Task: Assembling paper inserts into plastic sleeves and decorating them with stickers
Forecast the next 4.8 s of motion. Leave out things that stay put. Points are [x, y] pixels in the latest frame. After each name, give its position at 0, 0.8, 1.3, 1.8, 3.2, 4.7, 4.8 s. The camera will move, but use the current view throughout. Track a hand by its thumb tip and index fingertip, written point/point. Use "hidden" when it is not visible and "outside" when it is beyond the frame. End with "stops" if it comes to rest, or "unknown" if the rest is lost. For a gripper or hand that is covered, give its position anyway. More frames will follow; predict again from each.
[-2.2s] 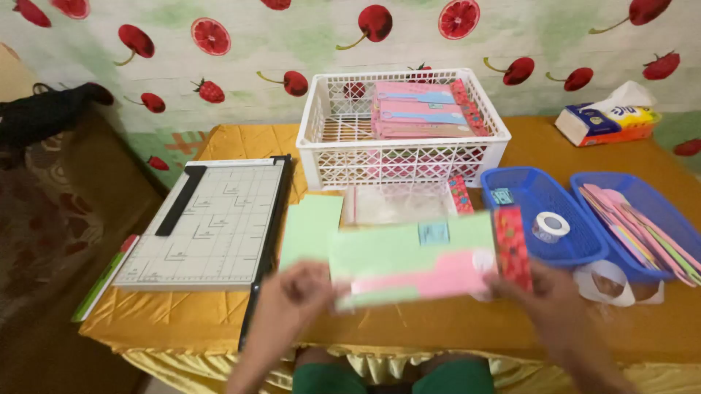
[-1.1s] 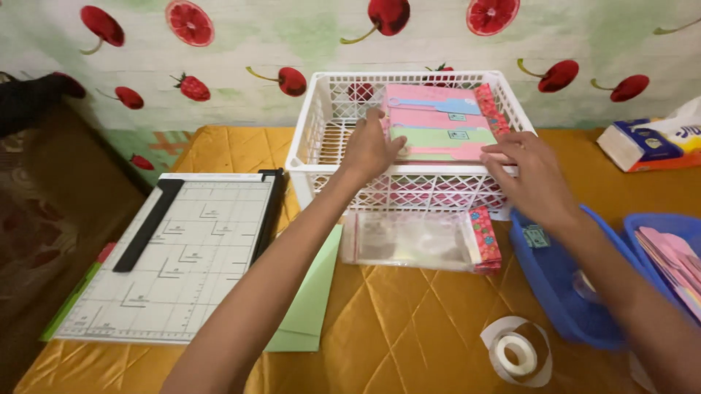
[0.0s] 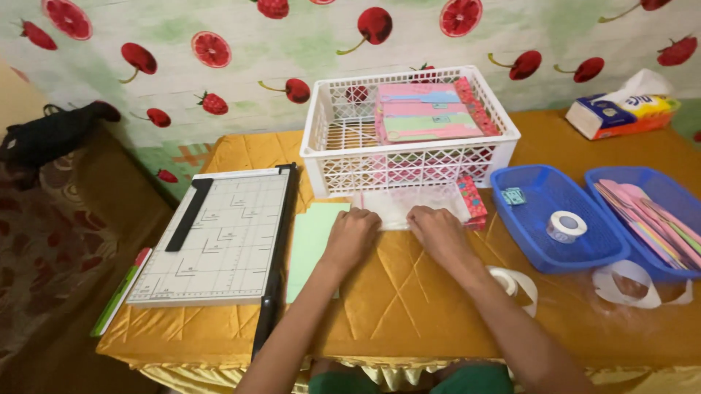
clear plastic sleeve with red floral header: [416, 206] [416, 248] [412, 302] [401, 303] [417, 304] [414, 309] [415, 310]
light green paper insert: [320, 241] [320, 241] [320, 241] [320, 241] outside outside outside
left hand: [375, 229]/[377, 227] [401, 284]/[392, 287] [432, 383]/[424, 363] [320, 363]/[318, 341] outside outside outside
right hand: [412, 223]/[412, 222] [426, 260]/[417, 255] [435, 312]/[430, 299] [324, 289]/[323, 262] [450, 377]/[441, 365] [433, 385]/[427, 384] [434, 387]/[428, 385]

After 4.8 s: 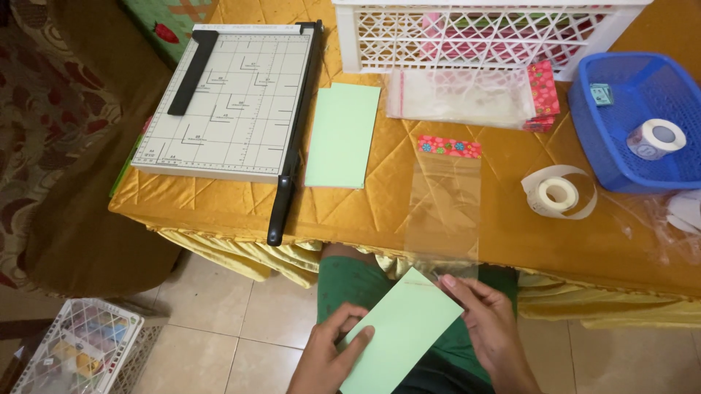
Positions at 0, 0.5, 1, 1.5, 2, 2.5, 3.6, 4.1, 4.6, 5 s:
clear plastic sleeve with red floral header: [445, 209] [450, 211] [454, 211] [456, 207] [461, 209] [463, 210] [451, 215] [453, 216] [451, 215] [458, 216]
light green paper insert: [401, 333] [415, 331] [416, 330] [424, 333] [424, 331] [425, 335] [406, 327] [405, 348] [411, 338] [417, 335]
left hand: [372, 327]/[369, 324] [387, 334]/[385, 329] [388, 333]/[387, 328] [394, 335]/[393, 332] [397, 334]/[396, 329] [396, 341]/[395, 335] [380, 330]/[379, 323] [378, 345]/[378, 342] [383, 338]/[382, 337] [391, 340]/[391, 334]
right hand: [448, 283]/[442, 281] [442, 286]/[437, 283] [448, 284]/[441, 280] [460, 278]/[449, 275] [459, 280]/[449, 271] [461, 282]/[454, 272] [450, 292]/[442, 288] [458, 289]/[453, 278] stops

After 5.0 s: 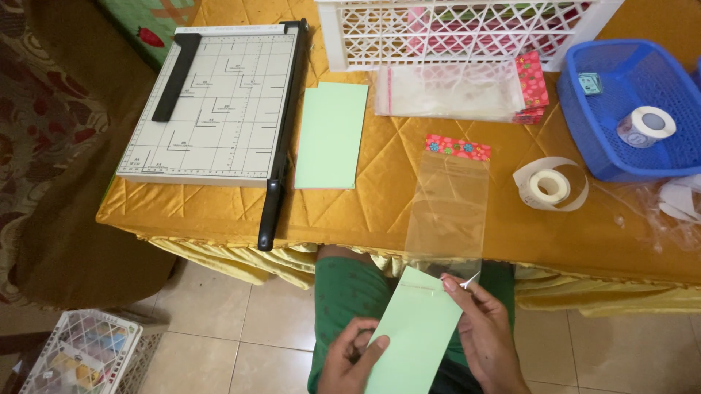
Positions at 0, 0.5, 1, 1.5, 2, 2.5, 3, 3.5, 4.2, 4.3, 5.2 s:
clear plastic sleeve with red floral header: [448, 211] [449, 209] [455, 209] [459, 206] [456, 205] [461, 211] [458, 214] [456, 212] [454, 213] [450, 213] [432, 224]
light green paper insert: [413, 333] [418, 336] [412, 334] [426, 337] [426, 336] [417, 338] [414, 335] [425, 334] [430, 337] [430, 337] [427, 326]
left hand: [386, 339]/[386, 332] [388, 339]/[390, 335] [384, 339]/[385, 332] [400, 345]/[397, 342] [397, 343]/[399, 339] [386, 342]/[388, 338] [384, 338]/[385, 334] [393, 343]/[394, 338] [399, 344]/[399, 343] [400, 345]/[398, 343] [400, 333]/[394, 337]

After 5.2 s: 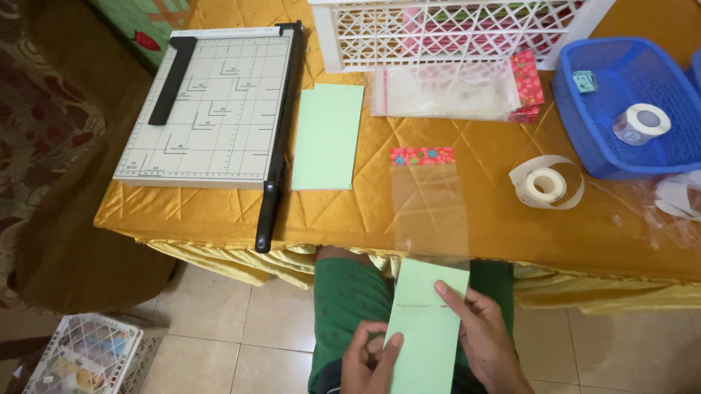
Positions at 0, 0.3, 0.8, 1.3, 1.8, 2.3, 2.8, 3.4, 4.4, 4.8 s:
clear plastic sleeve with red floral header: [429, 224] [449, 223] [440, 226] [441, 227] [440, 231] [442, 231] [438, 231] [451, 228] [409, 207] [421, 217]
light green paper insert: [425, 326] [432, 317] [434, 291] [437, 257] [438, 242] [440, 236] [438, 237] [451, 231] [412, 215] [425, 225]
left hand: [399, 334]/[392, 338] [403, 317]/[399, 319] [407, 335]/[399, 342] [415, 313]/[411, 326] [415, 295]/[411, 286] [415, 284]/[411, 307] [422, 293]/[416, 293] [425, 315]/[417, 279] [419, 248]/[416, 234] [431, 264]/[421, 227]
right hand: [440, 288]/[429, 287] [444, 287]/[433, 289] [439, 287]/[434, 299] [440, 286]/[433, 289] [438, 293]/[433, 288] [438, 293]/[432, 289] [439, 292]/[432, 283] [462, 289]/[452, 282] [464, 294]/[461, 293] [472, 289]/[472, 287]

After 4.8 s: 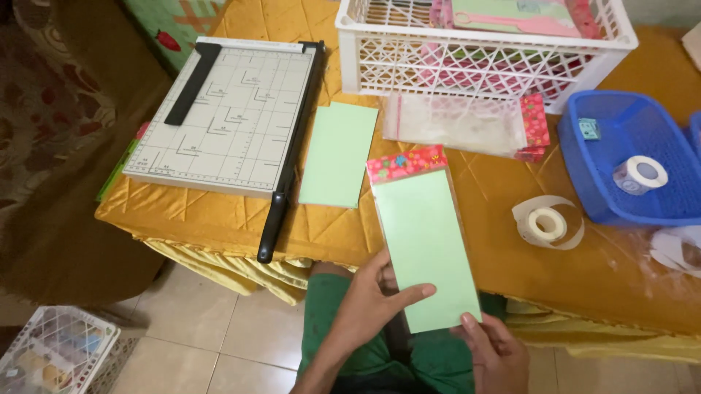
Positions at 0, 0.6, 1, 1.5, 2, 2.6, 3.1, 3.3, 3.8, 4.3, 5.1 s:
clear plastic sleeve with red floral header: [424, 241] [408, 234] [413, 240] [417, 253] [421, 250] [413, 252] [413, 251] [413, 250] [430, 252] [459, 254] [438, 246]
light green paper insert: [427, 250] [414, 239] [416, 248] [420, 256] [422, 252] [414, 256] [415, 255] [415, 255] [431, 256] [458, 260] [439, 249]
thin clear adhesive backing strip: hidden hidden hidden hidden hidden hidden hidden hidden hidden [467, 346] [442, 362]
left hand: [432, 289]/[425, 251] [414, 273]/[404, 260] [420, 281]/[415, 253] [419, 313]/[410, 293] [420, 324]/[410, 306] [445, 330]/[437, 301] [449, 328]/[442, 311] [450, 326]/[443, 309] [457, 325]/[436, 302] [475, 329]/[461, 303] [473, 317]/[466, 297]
right hand: [467, 318]/[467, 316] [492, 336]/[504, 312] [474, 325]/[477, 317] [465, 324]/[467, 335] [466, 322]/[473, 318] [457, 334]/[452, 329] [460, 344]/[455, 329] [462, 344]/[457, 333] [460, 347]/[460, 347] [470, 357]/[467, 354] outside/[455, 392]

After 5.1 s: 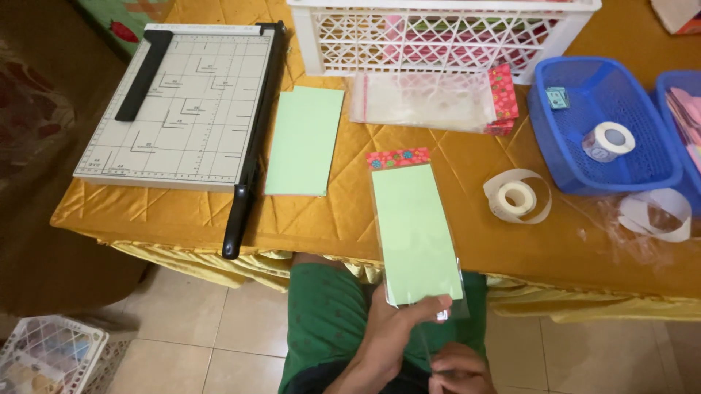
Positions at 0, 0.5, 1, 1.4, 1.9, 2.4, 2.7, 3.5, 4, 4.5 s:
clear plastic sleeve with red floral header: [415, 230] [413, 235] [418, 184] [421, 195] stops
light green paper insert: [416, 233] [413, 239] [416, 187] [420, 200] stops
thin clear adhesive backing strip: [425, 345] [412, 342] [470, 312] [539, 276] [654, 245] [639, 230] [632, 226] [613, 205] [621, 212] hidden
left hand: [449, 300]/[443, 280] [401, 288]/[392, 295] [391, 232]/[378, 224] [540, 271]/[549, 251] [649, 239]/[650, 242] [638, 224]/[658, 215] [521, 218]/[533, 217] [409, 256]/[408, 238] stops
right hand: [436, 384]/[439, 373] [433, 384]/[434, 373] [481, 376]/[468, 361] [556, 287]/[561, 295] [656, 262]/[657, 261] [654, 242]/[667, 235] [654, 248]/[662, 233] [642, 212]/[635, 205] [660, 222]/[637, 210] [614, 122]/[613, 112]

